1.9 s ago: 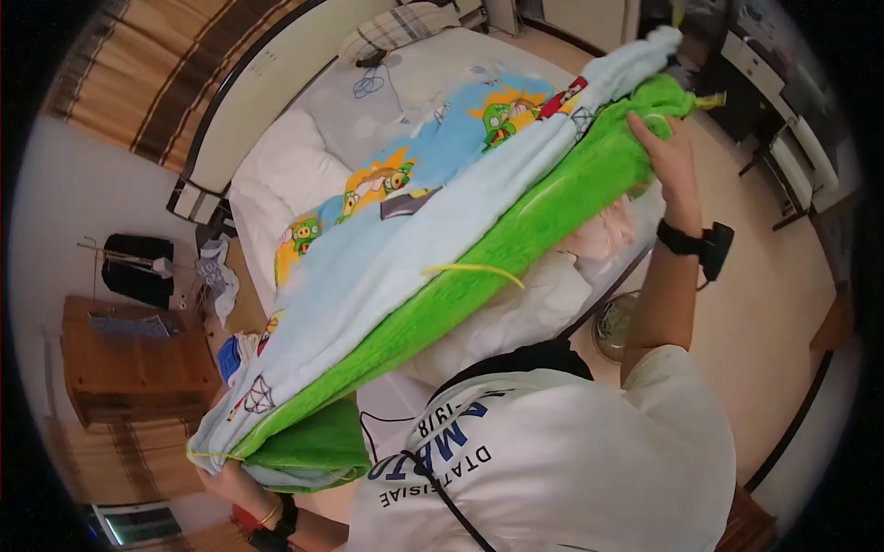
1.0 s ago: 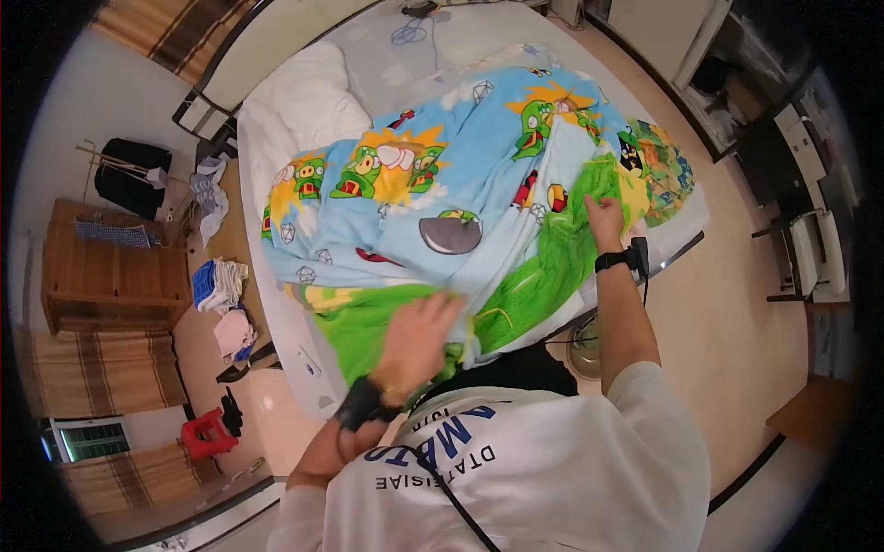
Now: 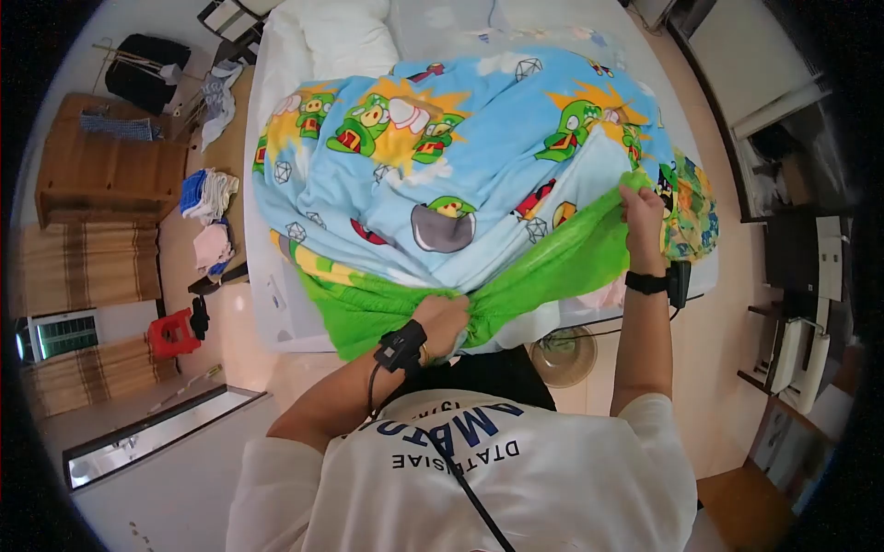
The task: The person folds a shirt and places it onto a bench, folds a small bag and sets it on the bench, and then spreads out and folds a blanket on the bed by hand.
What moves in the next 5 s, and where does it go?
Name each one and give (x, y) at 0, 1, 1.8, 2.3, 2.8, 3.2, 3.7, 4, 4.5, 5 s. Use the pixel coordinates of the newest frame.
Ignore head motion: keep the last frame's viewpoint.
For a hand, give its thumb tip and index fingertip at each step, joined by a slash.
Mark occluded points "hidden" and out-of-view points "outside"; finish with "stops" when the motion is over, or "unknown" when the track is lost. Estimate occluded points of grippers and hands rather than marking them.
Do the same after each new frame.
green and blue cartoon blanket: (449, 200) (445, 196) (434, 192) (394, 224) (303, 263) (352, 230) (305, 273) (286, 287) (334, 240) (276, 305)
left hand: (451, 332)/(458, 323) (430, 347)/(443, 335) (435, 339)/(441, 325) (338, 374)/(321, 345) (307, 364)/(299, 329) (373, 355)/(361, 326) (256, 332)/(260, 320) (282, 340)/(282, 319) (342, 356)/(316, 316) (158, 481)/(153, 467)
right hand: (623, 183)/(626, 196) (604, 194)/(612, 181) (575, 159)/(591, 130) (658, 197)/(655, 178) (440, 246)/(432, 223) (366, 327)/(357, 314) (350, 332)/(336, 311) (307, 348)/(290, 323) (350, 348)/(327, 326) (512, 223)/(525, 210)

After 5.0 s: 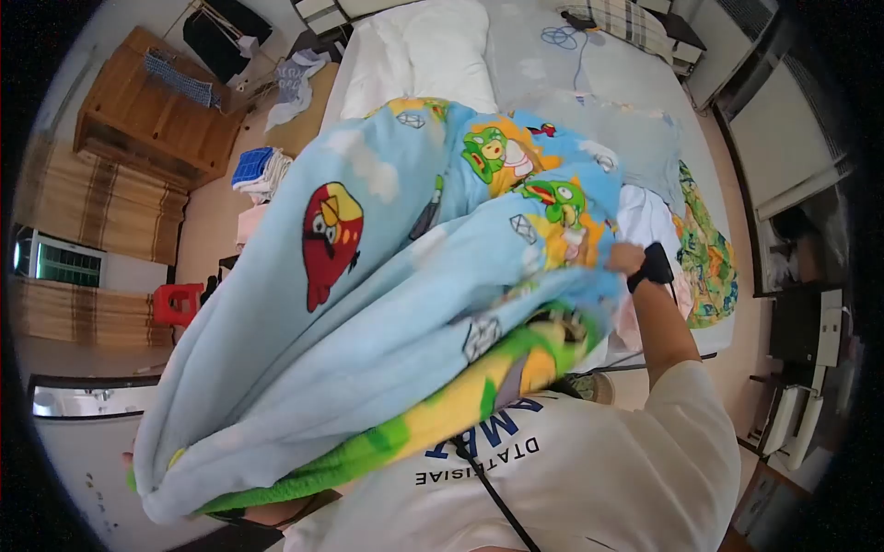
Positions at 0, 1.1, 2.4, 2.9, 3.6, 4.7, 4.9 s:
green and blue cartoon blanket: (421, 283) (507, 252) (427, 229) (410, 232) (492, 248) (484, 270) (455, 275)
left hand: (174, 453)/(170, 434) (460, 348)/(467, 308) (465, 345)/(469, 302) (448, 337)/(453, 302) (473, 313)/(497, 270) (441, 346)/(452, 311) (252, 329)/(241, 308)
right hand: (600, 264)/(608, 256) (617, 297)/(613, 277) (466, 132)/(461, 104) (414, 186)/(414, 178) (547, 347)/(550, 328) (594, 207)/(587, 191) (771, 185)/(776, 172)

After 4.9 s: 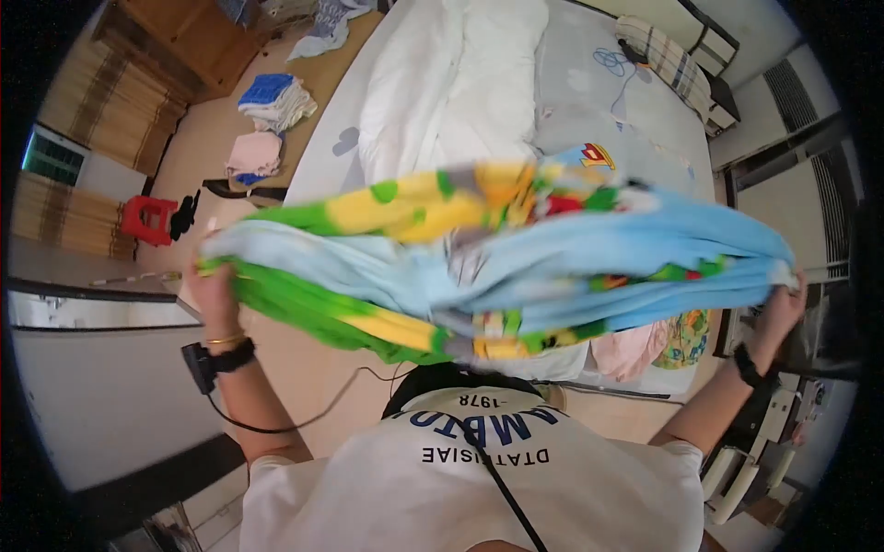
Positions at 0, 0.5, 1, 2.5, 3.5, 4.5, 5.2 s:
green and blue cartoon blanket: (490, 262) (529, 265) (557, 225) (546, 231) (547, 183) (545, 192) (542, 212)
left hand: (234, 264)/(227, 237) (241, 247)/(238, 229) outside (340, 279)/(330, 275) (473, 98)/(465, 85) (488, 111)/(486, 104) (449, 256)/(449, 234)
right hand: (776, 269)/(784, 259) (760, 346)/(766, 349) (812, 174)/(801, 163) (688, 361)/(700, 347) (538, 147)/(554, 135) (527, 199)/(537, 192) (601, 173)/(607, 187)

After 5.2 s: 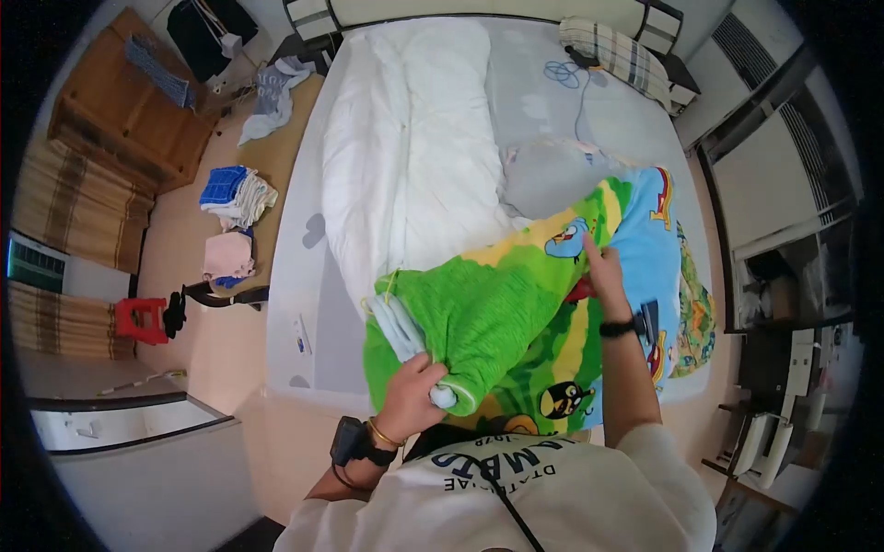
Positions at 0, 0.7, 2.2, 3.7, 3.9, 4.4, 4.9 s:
green and blue cartoon blanket: (532, 317) (549, 413) (552, 418) (527, 319) (527, 319) (531, 313) (540, 315)
left hand: (448, 396)/(443, 378) (345, 489)/(318, 482) (200, 338)/(199, 321) (414, 354)/(411, 353) (398, 401)/(412, 417) (416, 389)/(435, 385) (407, 399)/(422, 391)
right hand: (584, 242)/(592, 250) (634, 359)/(630, 339) (801, 296)/(799, 291) (623, 348)/(635, 344) (640, 419)/(635, 424) (611, 404)/(593, 400) (629, 397)/(615, 388)

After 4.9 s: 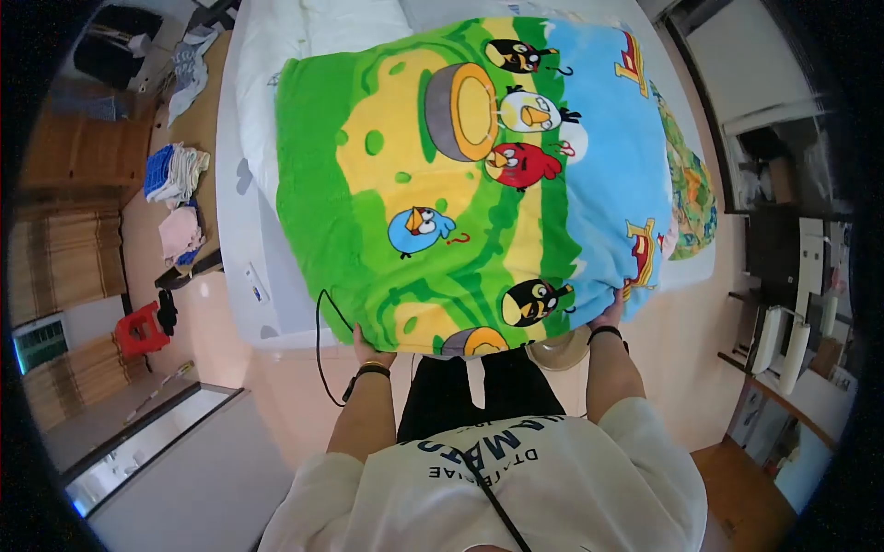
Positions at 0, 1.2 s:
green and blue cartoon blanket: (470, 186) (488, 192)
left hand: (356, 321)/(374, 309) (351, 354)/(356, 356)
right hand: (622, 283)/(604, 273) (609, 313)/(603, 312)

